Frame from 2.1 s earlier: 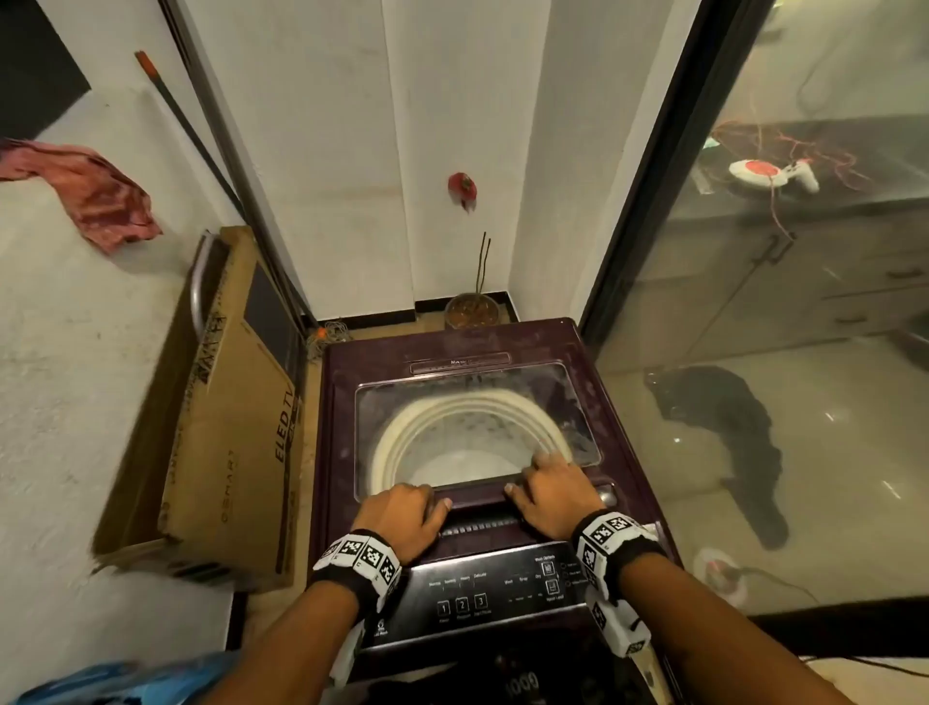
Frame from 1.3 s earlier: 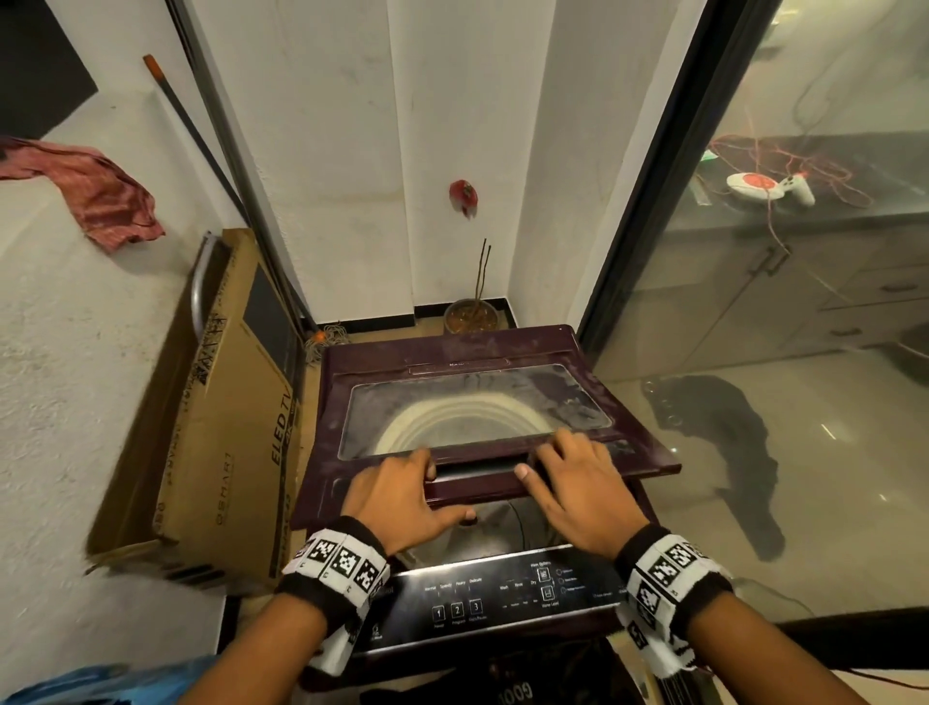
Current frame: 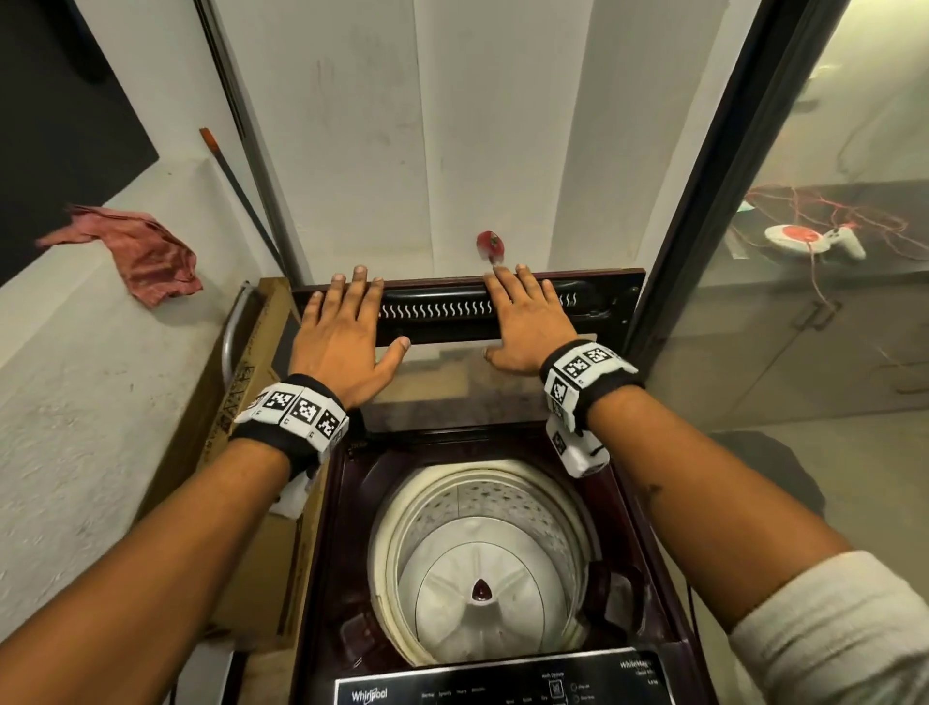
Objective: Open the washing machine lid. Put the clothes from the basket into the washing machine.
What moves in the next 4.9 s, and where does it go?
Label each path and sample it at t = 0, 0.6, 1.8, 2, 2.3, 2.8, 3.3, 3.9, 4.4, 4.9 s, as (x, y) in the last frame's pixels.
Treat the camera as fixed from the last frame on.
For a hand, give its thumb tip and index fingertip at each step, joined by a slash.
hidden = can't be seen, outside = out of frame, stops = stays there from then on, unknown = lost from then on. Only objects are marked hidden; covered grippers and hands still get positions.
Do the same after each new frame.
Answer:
maroon washing machine lid with glass window: (462, 366) (458, 353) (474, 338) (474, 338) (474, 338) (474, 338) hidden hidden hidden hidden
left hand: (405, 334)/(374, 277) (410, 328)/(383, 281) (335, 441)/(299, 398) (242, 528)/(197, 492) outside outside outside outside outside outside
right hand: (486, 350)/(492, 272) (482, 327)/(482, 253) (451, 434)/(444, 360) (388, 488)/(366, 414) (248, 601)/(199, 541) outside outside outside outside outside

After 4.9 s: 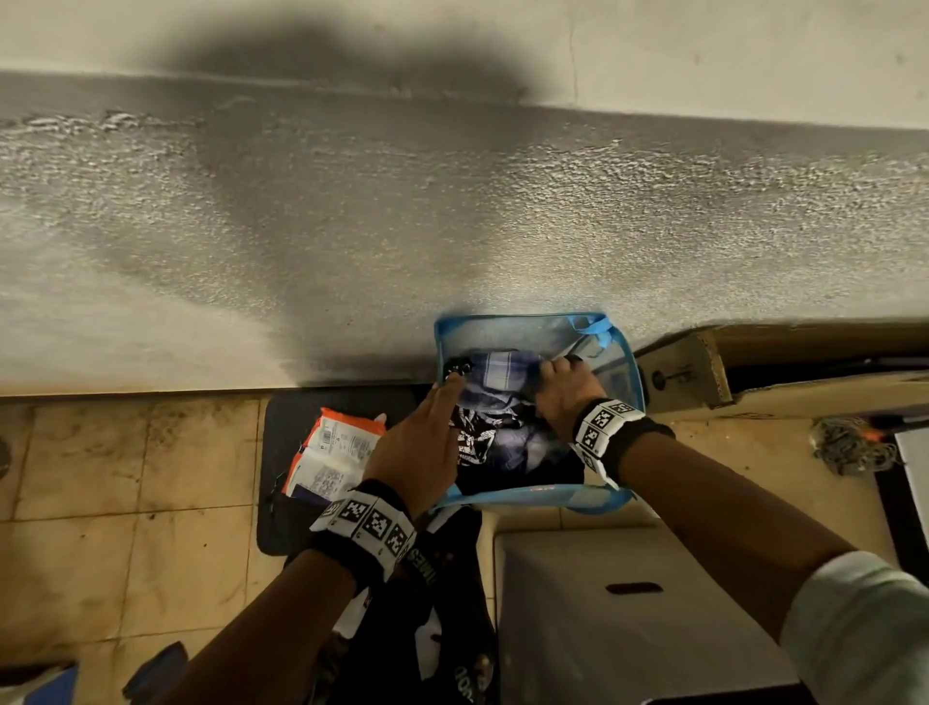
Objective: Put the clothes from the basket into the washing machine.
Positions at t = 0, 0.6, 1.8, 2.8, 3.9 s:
black and white patterned garment: (486, 436) (463, 438) hidden hidden hidden
left hand: (456, 428)/(463, 371) (433, 450)/(448, 385) (447, 456)/(447, 383) (635, 465)/(588, 314) unknown
right hand: (541, 413)/(538, 387) (491, 480)/(454, 428) (452, 430)/(464, 413) unknown

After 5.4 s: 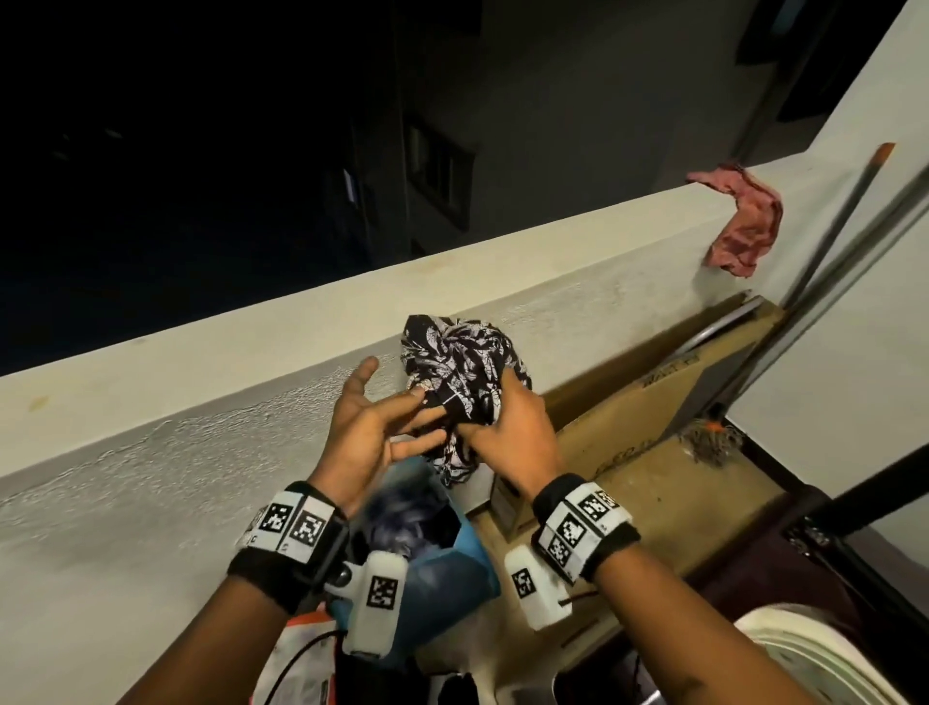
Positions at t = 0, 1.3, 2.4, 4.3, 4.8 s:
black and white patterned garment: (462, 378) outside hidden hidden hidden
blue plaid shirt: (406, 520) (406, 520) (406, 520) (387, 430) hidden
left hand: (415, 398)/(383, 357) outside (327, 557)/(312, 526) (385, 558)/(343, 508) unknown
right hand: (457, 425)/(483, 372) outside (356, 512)/(353, 499) (390, 366)/(372, 353) unknown

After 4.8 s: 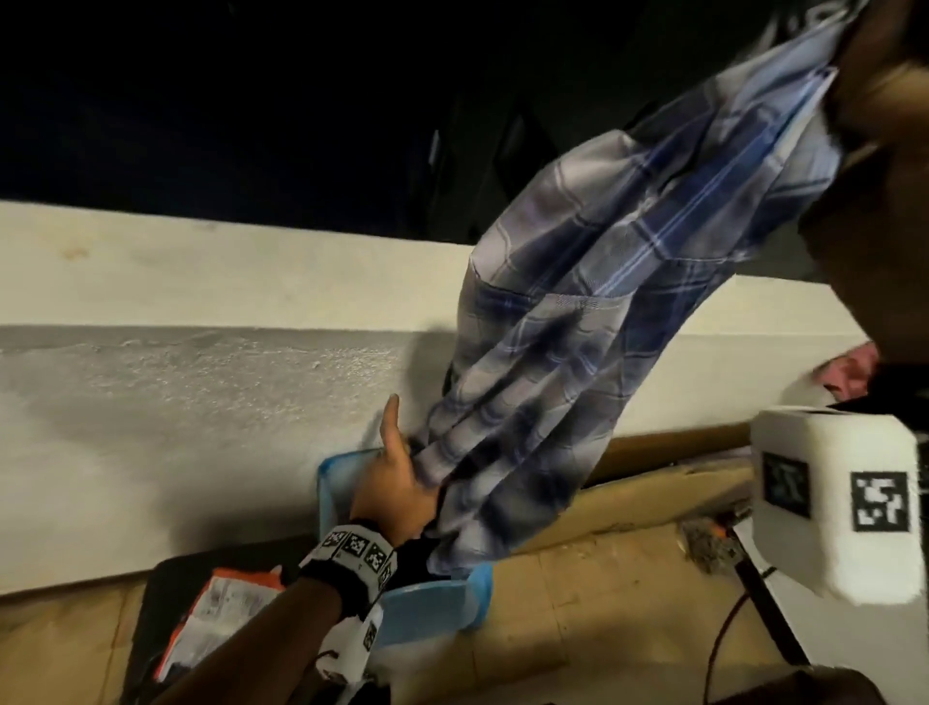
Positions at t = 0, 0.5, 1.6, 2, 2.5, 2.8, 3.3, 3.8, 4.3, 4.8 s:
black garment: (414, 560) (414, 560) (414, 560) (414, 560) (414, 560) (414, 560) (414, 560) (403, 601) (409, 581) (387, 600)

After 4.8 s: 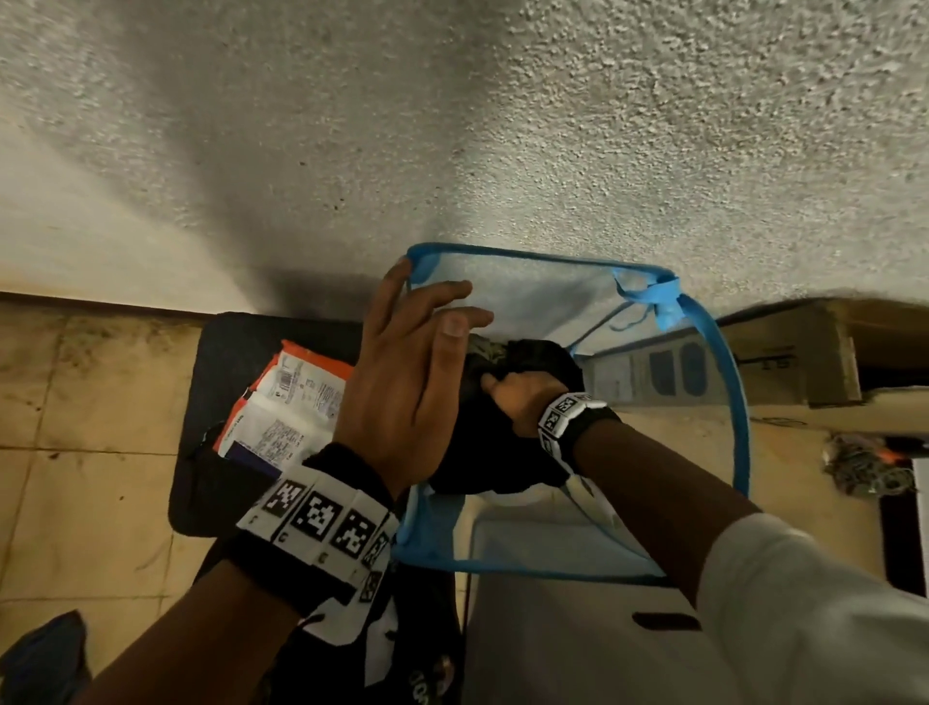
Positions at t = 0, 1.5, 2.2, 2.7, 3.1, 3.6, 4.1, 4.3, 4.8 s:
black garment: (501, 429) hidden hidden outside outside outside hidden hidden hidden
olive green garment: hidden hidden hidden hidden hidden hidden (528, 401) (528, 401) (484, 377)

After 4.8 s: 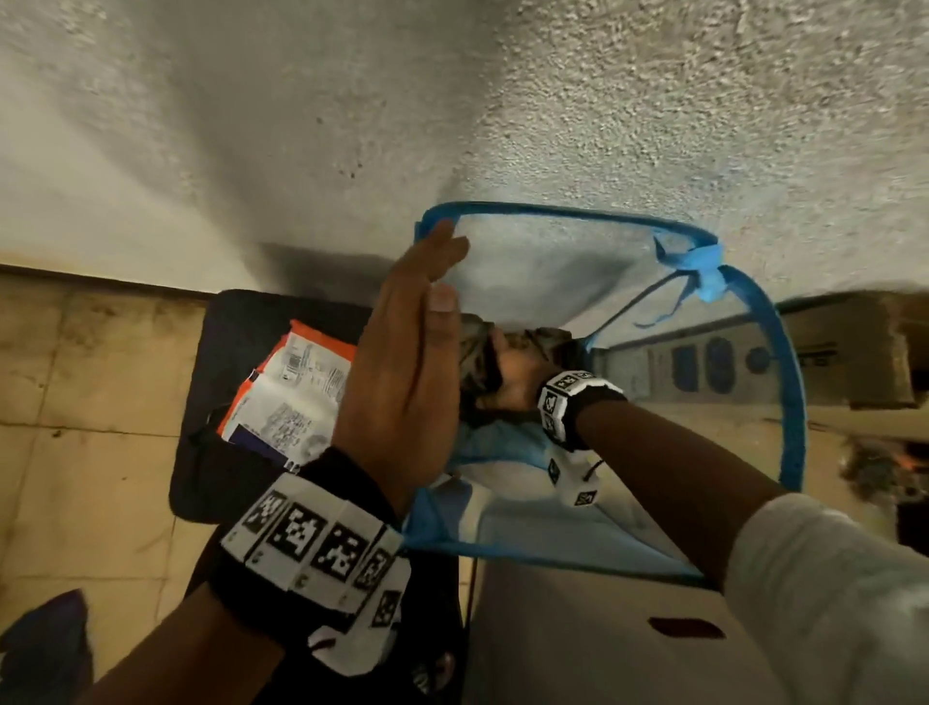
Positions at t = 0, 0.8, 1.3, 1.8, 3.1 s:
olive green garment: (501, 366) (527, 398) (582, 398) hidden hidden
left hand: (439, 291)/(463, 242) (492, 282)/(511, 239) (570, 283)/(565, 238) (822, 449)/(753, 171) unknown
right hand: (470, 410)/(487, 340) (522, 424)/(517, 426) (627, 405)/(608, 361) unknown

